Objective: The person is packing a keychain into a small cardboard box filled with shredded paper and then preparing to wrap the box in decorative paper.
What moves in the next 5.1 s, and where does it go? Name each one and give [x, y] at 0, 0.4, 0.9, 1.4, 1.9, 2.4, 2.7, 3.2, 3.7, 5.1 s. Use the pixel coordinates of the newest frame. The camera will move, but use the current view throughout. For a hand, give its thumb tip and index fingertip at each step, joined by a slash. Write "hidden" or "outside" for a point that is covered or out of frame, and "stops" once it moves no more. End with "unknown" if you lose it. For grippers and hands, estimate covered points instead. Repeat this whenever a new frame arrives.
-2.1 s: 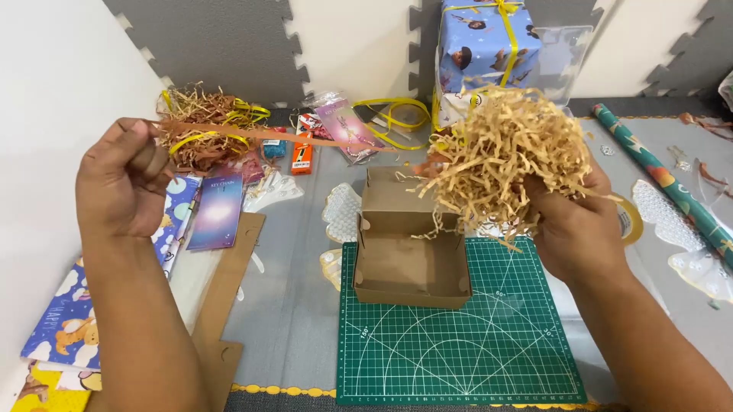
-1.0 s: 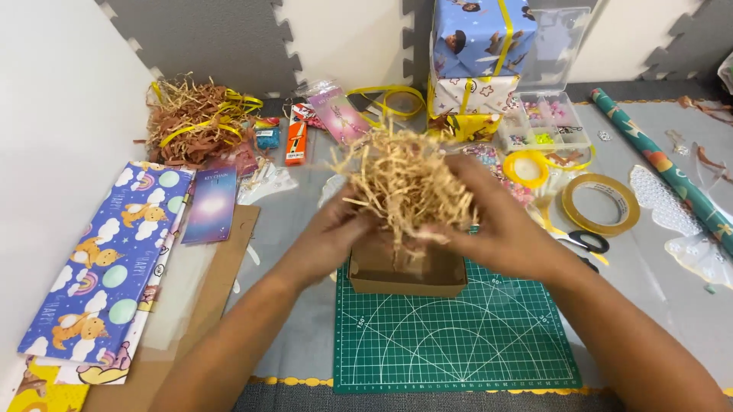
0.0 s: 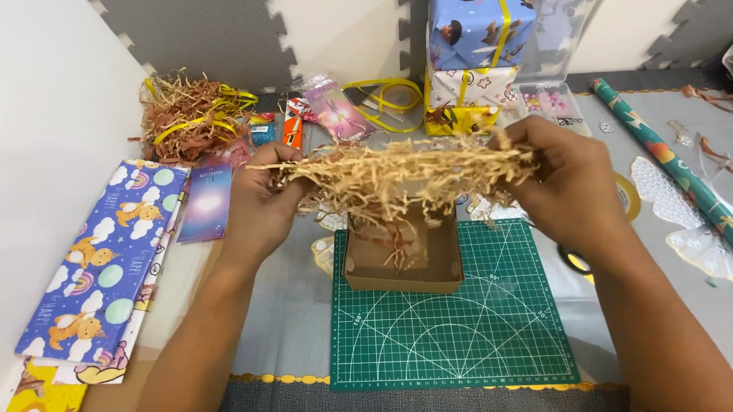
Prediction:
clump of tan shredded paper: [395, 174] [390, 203] [369, 158] [314, 128] [300, 122] [307, 128] [304, 130] [267, 110] [266, 114] [403, 238]
reddish-brown paper strip: hidden hidden hidden [417, 196] [627, 132] hidden hidden hidden hidden hidden
bunch of long reddish-brown paper strips: hidden hidden hidden [390, 229] [390, 229] [381, 225] [387, 227] [505, 137] [546, 146] hidden
left hand: [312, 179]/[302, 168] [426, 261]/[379, 137] [361, 164]/[350, 140] [306, 129]/[283, 129] [287, 124]/[273, 135] [303, 126]/[303, 125] [302, 122]/[302, 120] [258, 102]/[278, 107] [253, 111]/[259, 122] [404, 241]/[417, 211]
right hand: [497, 177]/[496, 151] [438, 245]/[386, 201] [413, 238]/[427, 211] [440, 203]/[437, 202] [670, 120]/[628, 124] [368, 236]/[389, 209] [374, 221]/[384, 209] [545, 133]/[579, 119] [577, 146]/[572, 117] unknown

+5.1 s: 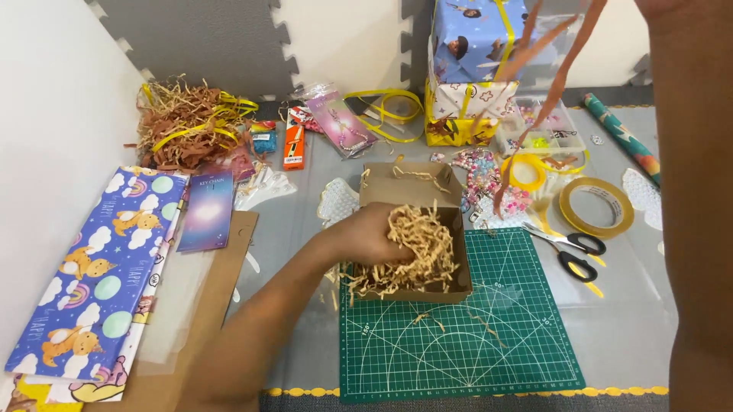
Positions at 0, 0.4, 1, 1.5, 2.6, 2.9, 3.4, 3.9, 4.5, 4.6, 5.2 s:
clump of tan shredded paper: [412, 252] [447, 263] [490, 248] [458, 270] [288, 153] [241, 137] [311, 162] [414, 216] [415, 232] [420, 235] [453, 311]
small brown cardboard box: [412, 235] [412, 235] [412, 235] [412, 235] [412, 235] [412, 235] [412, 235] [412, 235] [412, 235] [415, 228] [448, 269]
bunch of long reddish-brown paper strips: hidden [393, 79] [196, 12] hidden hidden hidden hidden hidden hidden hidden hidden
left hand: [414, 255]/[425, 224] [453, 279]/[453, 266] [412, 256]/[408, 248] [457, 265]/[471, 243] [314, 165]/[311, 155] [311, 165]/[308, 151] [308, 155]/[311, 146] [411, 256]/[423, 191] [346, 280]/[360, 189] [341, 270]/[337, 226] [402, 298]/[410, 261]

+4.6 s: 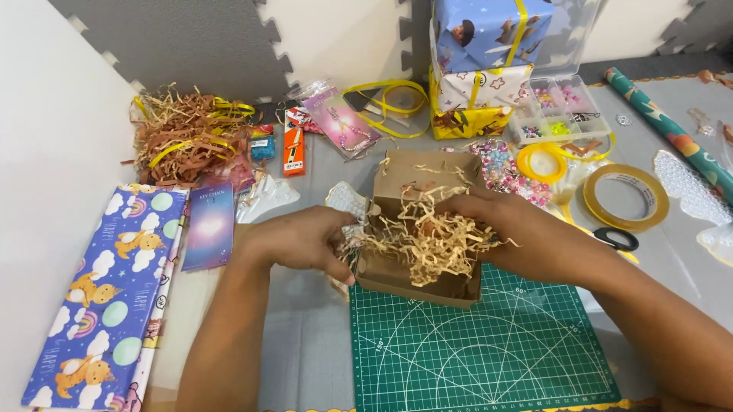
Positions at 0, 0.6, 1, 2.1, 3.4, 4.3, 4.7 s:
clump of tan shredded paper: [429, 240] [469, 323] [451, 321] [442, 322] [445, 230] [443, 238] [426, 277]
small brown cardboard box: [424, 238] [461, 282] [459, 287] [461, 286] [461, 286] [431, 230] [428, 249]
left hand: [349, 283]/[341, 236] [413, 317]/[420, 274] [416, 247]/[436, 232] [154, 103]/[138, 105] [431, 245]/[426, 201] [424, 215]/[417, 198] [426, 232]/[418, 227]
right hand: [493, 255]/[438, 215] [535, 300]/[444, 291] [513, 354]/[455, 305] [494, 315]/[461, 322] [462, 239]/[455, 206] [470, 264]/[451, 197] [461, 303]/[469, 290]

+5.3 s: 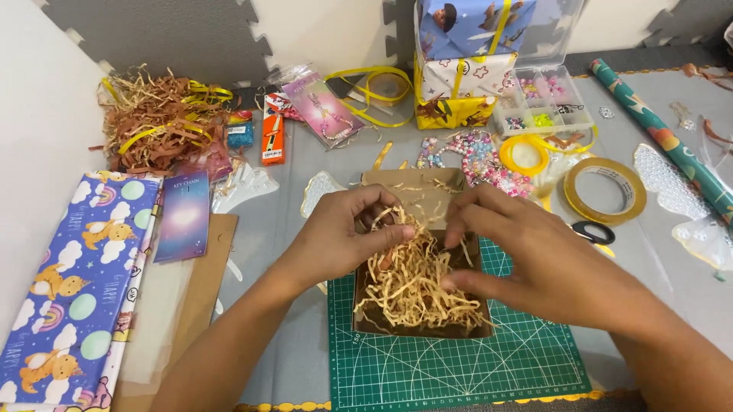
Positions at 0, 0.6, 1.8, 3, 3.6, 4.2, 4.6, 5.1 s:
clump of tan shredded paper: [415, 284] [422, 289] [401, 291] [425, 292] [425, 292] [425, 292] [421, 299] [402, 301]
reddish-brown paper strip: hidden [412, 229] [190, 63] hidden hidden hidden hidden hidden
left hand: [414, 232]/[401, 218] [405, 237]/[393, 224] [152, 57]/[155, 69] [370, 251]/[368, 196] [360, 246]/[364, 230] [380, 277]/[393, 260] [348, 216]/[356, 196] [345, 187]/[359, 185]
right hand: [446, 285]/[447, 246] [425, 244]/[427, 207] [439, 320]/[434, 314] [464, 208]/[457, 204] [431, 188]/[427, 175] [420, 195]/[416, 203] [474, 276]/[439, 283] [442, 332]/[426, 299]

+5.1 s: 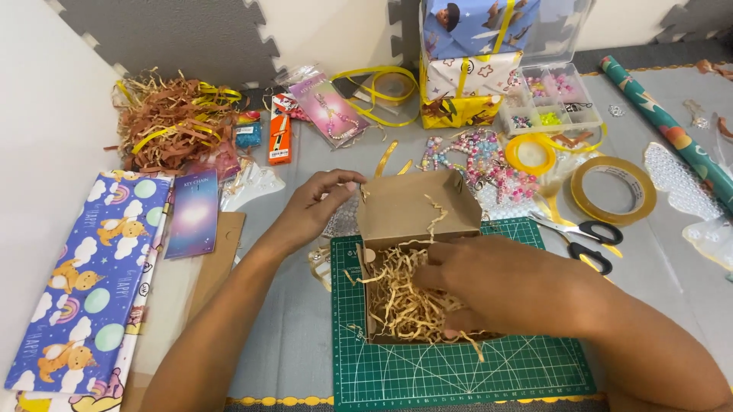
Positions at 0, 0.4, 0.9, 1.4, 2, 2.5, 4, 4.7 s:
clump of tan shredded paper: [407, 298] [404, 301] [430, 292] [418, 300] [429, 292] [426, 294] [407, 279] [401, 281]
left hand: [352, 185]/[366, 182] [345, 185]/[350, 182] [376, 291]/[393, 264] [358, 302]/[336, 299] [378, 295]/[388, 263] [345, 294]/[352, 285] [369, 296]/[383, 265] [369, 283]/[370, 260]
right hand: [447, 330]/[432, 296] [427, 294]/[397, 280] [484, 283]/[458, 266] [469, 290]/[438, 295] [435, 214]/[435, 205] [442, 236]/[429, 239] [460, 255]/[447, 256] [434, 317]/[451, 273]

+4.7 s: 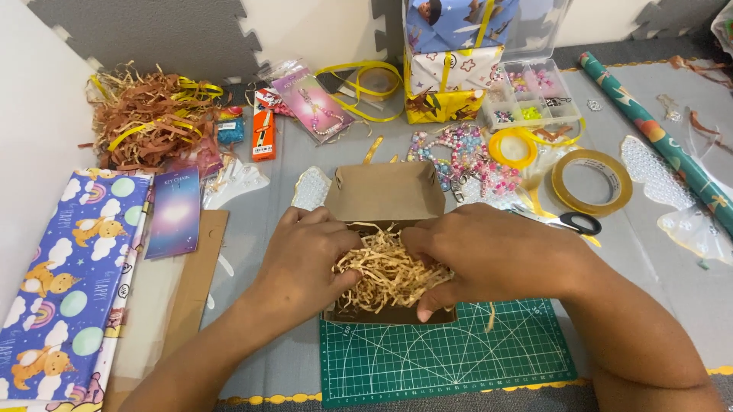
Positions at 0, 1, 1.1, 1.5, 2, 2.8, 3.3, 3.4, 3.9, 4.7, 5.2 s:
clump of tan shredded paper: [386, 272] [394, 250] [387, 267] [399, 273] [388, 280] [397, 274] stops
small brown cardboard box: [387, 248] [387, 248] [387, 248] [387, 248] [386, 262] [408, 251] [424, 259] [412, 242] [392, 258] [387, 239] [390, 243]
left hand: [355, 276]/[355, 254] [365, 310]/[365, 270] [372, 321]/[374, 256] [362, 295]/[374, 284] [371, 277]/[368, 236] [338, 314]/[343, 276] [301, 254]/[319, 232] [291, 239]/[298, 221] [309, 127]/[301, 117] [326, 120]/[313, 101] [296, 112]/[288, 111]
right hand: [420, 308]/[436, 263] [434, 226]/[424, 211] [434, 274]/[416, 254] [460, 268]/[461, 234] [429, 244]/[430, 243] [415, 335]/[402, 317] [432, 334]/[438, 338] [423, 319]/[424, 320] [424, 316]/[427, 288] [414, 314]/[403, 281] [414, 316]/[399, 281]

